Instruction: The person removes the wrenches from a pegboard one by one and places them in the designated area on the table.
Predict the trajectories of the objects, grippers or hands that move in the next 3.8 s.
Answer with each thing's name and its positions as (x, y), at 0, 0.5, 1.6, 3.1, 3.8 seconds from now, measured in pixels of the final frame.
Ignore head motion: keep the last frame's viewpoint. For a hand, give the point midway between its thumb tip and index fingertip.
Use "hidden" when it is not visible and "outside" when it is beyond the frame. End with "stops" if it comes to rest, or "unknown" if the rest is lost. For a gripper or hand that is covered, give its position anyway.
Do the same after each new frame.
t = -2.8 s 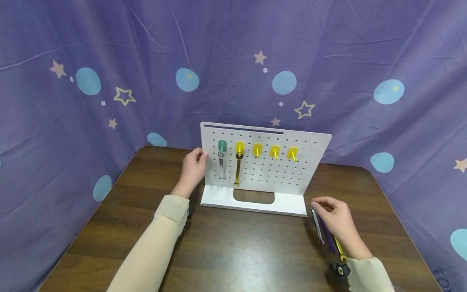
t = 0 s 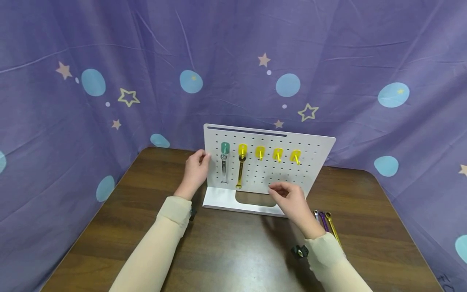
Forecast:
gold wrench: (240, 171) (240, 171) (241, 171) (253, 189) (278, 197)
right hand: (263, 189) (255, 184) (235, 169) (247, 182) (273, 189)

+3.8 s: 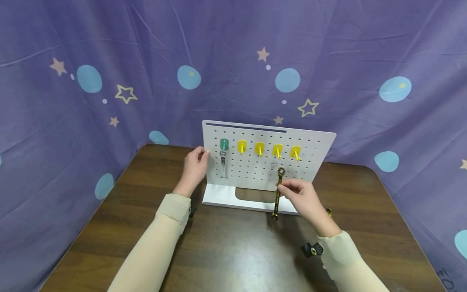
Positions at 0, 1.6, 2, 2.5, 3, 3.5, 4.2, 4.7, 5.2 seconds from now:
gold wrench: (278, 194) hidden (345, 235) stops
large silver wrench: (223, 164) (223, 164) (223, 164) (223, 164) (223, 164) (223, 164) (223, 167) (221, 171) (221, 180)

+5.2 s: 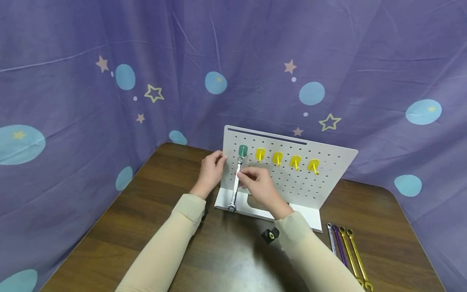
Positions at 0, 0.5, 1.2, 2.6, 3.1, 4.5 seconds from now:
large silver wrench: (236, 184) (236, 185) (258, 193) (287, 209) (297, 213) (319, 222)
right hand: (231, 174) (231, 175) (253, 185) (283, 198) (293, 201) (316, 211)

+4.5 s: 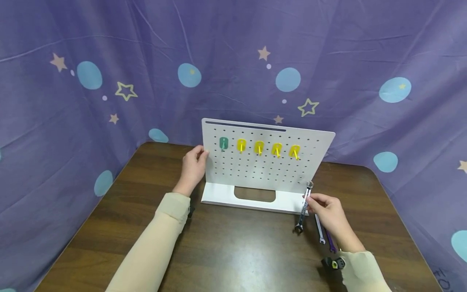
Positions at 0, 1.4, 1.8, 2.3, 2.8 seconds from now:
large silver wrench: (304, 208) (340, 223) (350, 230) (356, 235) (354, 237)
right hand: (301, 197) (335, 211) (344, 217) (347, 225) (345, 226)

